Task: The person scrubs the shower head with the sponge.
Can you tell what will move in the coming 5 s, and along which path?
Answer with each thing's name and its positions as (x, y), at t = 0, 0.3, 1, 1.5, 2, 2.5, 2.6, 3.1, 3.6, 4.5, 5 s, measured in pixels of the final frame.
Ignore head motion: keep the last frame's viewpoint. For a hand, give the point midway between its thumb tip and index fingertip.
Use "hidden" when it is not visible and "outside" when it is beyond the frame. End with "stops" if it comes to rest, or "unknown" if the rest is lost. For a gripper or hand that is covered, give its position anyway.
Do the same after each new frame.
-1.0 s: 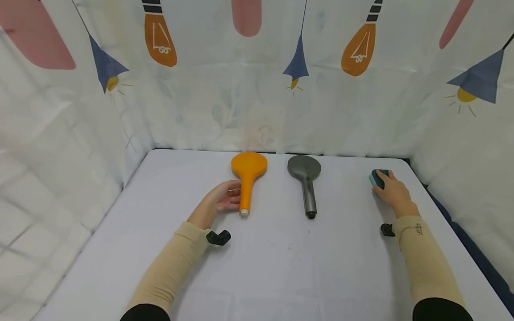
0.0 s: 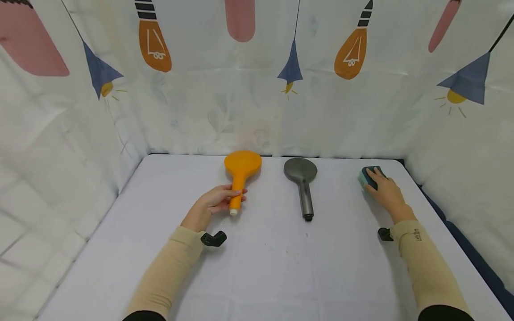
orange shower head: (240, 177) (240, 176) (240, 176) (246, 180) (254, 185) (258, 185) (258, 186) (262, 186) (263, 186) (264, 187) (267, 185)
teal and green sponge: (371, 177) (368, 175) (339, 169) (308, 169) (287, 171) (274, 179) (272, 179) (290, 164) (277, 169) (278, 170) (283, 162)
left hand: (233, 191) (232, 191) (229, 197) (234, 202) (242, 207) (246, 207) (246, 207) (247, 211) (249, 211) (250, 213) (253, 209)
right hand: (362, 178) (358, 176) (329, 172) (298, 173) (277, 177) (263, 187) (262, 188) (280, 168) (267, 177) (268, 178) (272, 168)

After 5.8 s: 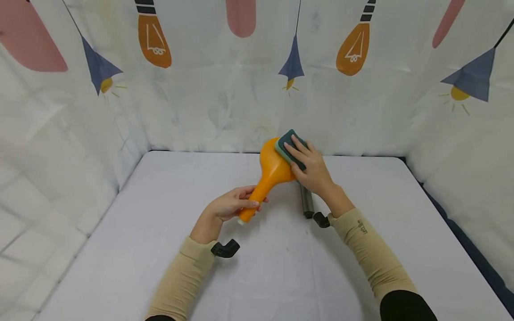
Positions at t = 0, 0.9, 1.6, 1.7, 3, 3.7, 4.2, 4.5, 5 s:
orange shower head: (270, 177) (261, 179) (261, 174) (260, 173) (261, 176) (261, 182) (268, 180) stops
teal and green sponge: (292, 148) (271, 165) (295, 153) (288, 156) (270, 159) (268, 163) (292, 145) (268, 156) (271, 148)
right hand: (281, 154) (261, 173) (285, 157) (275, 163) (261, 169) (257, 172) (281, 147) (256, 165) (257, 158)

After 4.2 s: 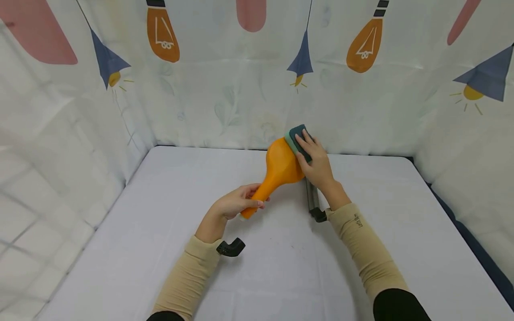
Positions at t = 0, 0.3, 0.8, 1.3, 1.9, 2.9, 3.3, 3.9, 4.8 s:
orange shower head: (275, 177) (271, 178) (275, 178) (272, 182) (275, 176) (267, 170) (266, 165) (263, 165) (268, 168)
teal and green sponge: (300, 143) (276, 153) (279, 145) (265, 166) (289, 146) (283, 157) (303, 147) (290, 157) (307, 149)
left hand: (258, 198) (257, 196) (260, 198) (260, 198) (260, 197) (256, 188) (255, 187) (254, 185) (257, 190)
right hand: (289, 144) (263, 163) (264, 156) (254, 176) (276, 153) (272, 166) (291, 152) (279, 169) (299, 155)

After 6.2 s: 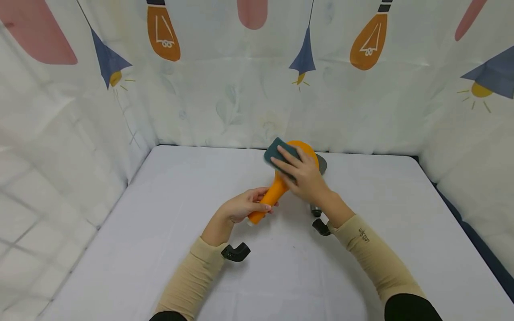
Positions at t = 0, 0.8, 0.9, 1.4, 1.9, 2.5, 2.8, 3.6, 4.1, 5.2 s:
orange shower head: (280, 184) (282, 179) (281, 179) (280, 177) (271, 176) (271, 171) (271, 170) (269, 169) (269, 168) (265, 163)
teal and green sponge: (283, 157) (309, 146) (304, 149) (303, 153) (288, 164) (293, 162) (307, 156) (298, 156) (304, 154) (312, 155)
left hand: (267, 201) (267, 200) (266, 200) (265, 199) (261, 193) (260, 191) (259, 189) (259, 190) (259, 190) (254, 187)
right hand: (269, 166) (297, 148) (290, 154) (291, 161) (278, 174) (284, 173) (296, 163) (285, 165) (290, 162) (303, 161)

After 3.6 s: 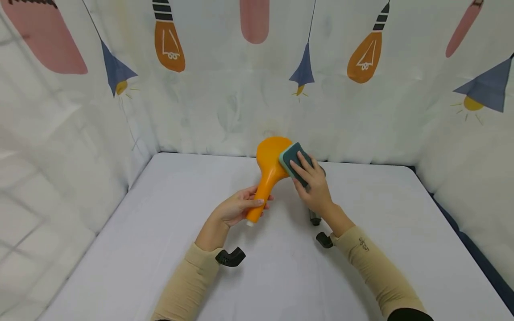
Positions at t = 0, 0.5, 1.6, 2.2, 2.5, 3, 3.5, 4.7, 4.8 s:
teal and green sponge: (297, 163) (303, 161) (311, 163) (303, 164) (297, 163) (287, 162) (293, 158) (273, 161) (277, 158)
right hand: (285, 171) (290, 169) (302, 169) (294, 170) (289, 167) (276, 166) (281, 164) (264, 172) (267, 169)

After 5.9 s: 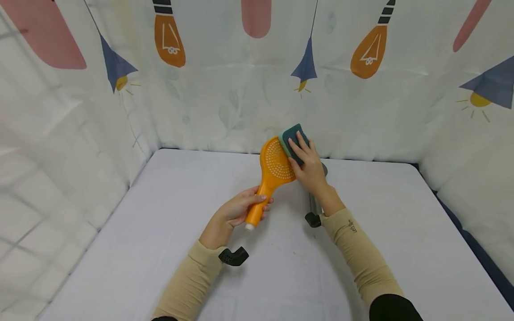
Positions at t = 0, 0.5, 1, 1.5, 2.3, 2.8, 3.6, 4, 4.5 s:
teal and green sponge: (295, 144) (271, 157) (294, 147) (275, 151) (272, 157) (293, 149) (287, 148) (277, 163) (289, 158)
right hand: (281, 150) (262, 170) (279, 153) (264, 163) (260, 165) (278, 156) (275, 159) (267, 174) (276, 170)

